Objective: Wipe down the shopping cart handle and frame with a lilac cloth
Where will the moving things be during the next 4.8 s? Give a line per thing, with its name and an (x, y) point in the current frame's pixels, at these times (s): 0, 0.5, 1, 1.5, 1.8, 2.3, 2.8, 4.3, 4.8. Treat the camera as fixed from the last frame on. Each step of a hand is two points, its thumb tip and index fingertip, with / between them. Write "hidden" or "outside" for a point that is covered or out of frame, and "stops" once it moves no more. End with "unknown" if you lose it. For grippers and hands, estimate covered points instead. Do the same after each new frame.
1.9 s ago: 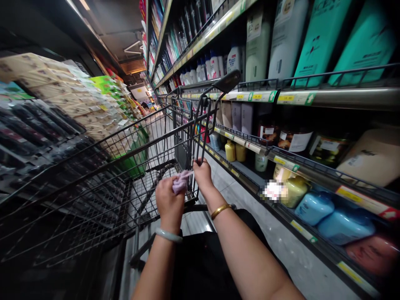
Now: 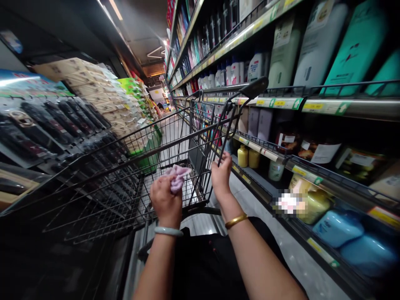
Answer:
lilac cloth: (177, 178) (157, 165) (164, 153) (181, 143) (177, 159) (171, 177) (166, 187) (172, 204) (151, 172)
black wire shopping cart: (156, 171) (137, 175) (140, 174) (143, 174) (143, 175) (142, 176) (142, 175) (146, 174) (146, 172)
left hand: (179, 179)/(174, 175) (156, 170)/(155, 166) (162, 160)/(161, 154) (177, 149)/(180, 145) (173, 163)/(177, 157) (170, 181)/(175, 176) (171, 193)/(174, 190) (166, 203)/(170, 196) (147, 179)/(148, 172)
right hand: (215, 162)/(222, 151) (189, 129)/(185, 126) unknown

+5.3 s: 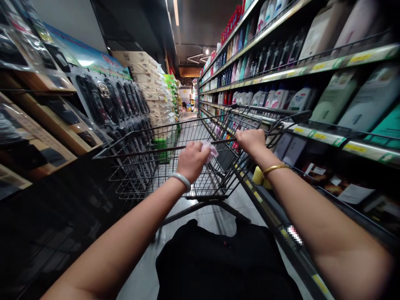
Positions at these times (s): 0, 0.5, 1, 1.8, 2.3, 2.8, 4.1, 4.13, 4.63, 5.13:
lilac cloth: (210, 151) (193, 148) (196, 156) (200, 155) (200, 157) (191, 158) (188, 159) (188, 159) (212, 148) (218, 147)
left hand: (206, 155)/(207, 151) (191, 149)/(188, 144) (192, 157)/(192, 153) (197, 158)/(198, 152) (197, 162)/(199, 158) (189, 162)/(188, 156) (177, 150)/(175, 154) (178, 150)/(175, 154) (186, 149)/(184, 149) (194, 150)/(192, 146)
right hand: (238, 131)/(242, 139) (237, 131)/(241, 138) (243, 129)/(245, 134) (214, 137)/(214, 142) (218, 137)/(215, 141) (209, 144)/(206, 140) (187, 162)/(182, 160) (186, 164)/(181, 162) (208, 150)/(206, 146) (215, 148)/(214, 143)

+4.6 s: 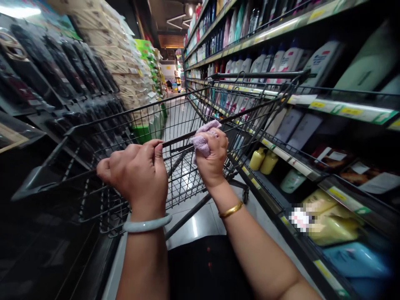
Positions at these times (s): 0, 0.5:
lilac cloth: (204, 137) (212, 135)
left hand: (160, 144)/(159, 143) (173, 145)/(172, 137)
right hand: (198, 141)/(195, 136) (208, 137)/(206, 129)

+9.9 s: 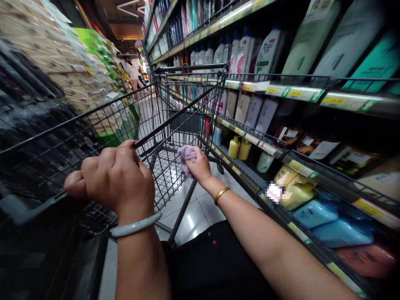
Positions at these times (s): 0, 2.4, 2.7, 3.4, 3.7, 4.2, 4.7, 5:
lilac cloth: (186, 158) (184, 159) (187, 155) (172, 158) (169, 155) (178, 146) (184, 150) (187, 154)
right hand: (183, 162)/(184, 153) (183, 156)/(189, 152) (185, 152)/(191, 145) (172, 161)/(175, 152) (172, 161)/(173, 152) (181, 154)/(179, 143) (186, 153)/(185, 144) (185, 147)/(188, 145)

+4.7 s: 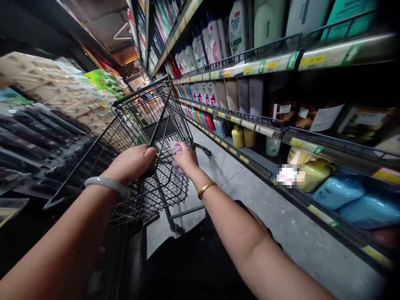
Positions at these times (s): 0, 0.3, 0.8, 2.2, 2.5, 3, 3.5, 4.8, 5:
lilac cloth: (176, 154) (180, 157) (161, 147) (174, 158) (169, 149) (178, 157) (175, 155) (194, 171) (188, 167)
black wire shopping cart: (136, 162) (134, 163) (130, 159) (138, 156) (140, 153) (136, 158) (132, 161) (126, 163) (126, 165)
right hand: (179, 156)/(177, 148) (176, 152)/(180, 149) (161, 140)/(159, 134) (168, 154)/(164, 149) (167, 154)/(164, 146) (175, 151)/(174, 146) (174, 150)/(172, 144) (188, 167)/(187, 164) (183, 161)/(182, 156)

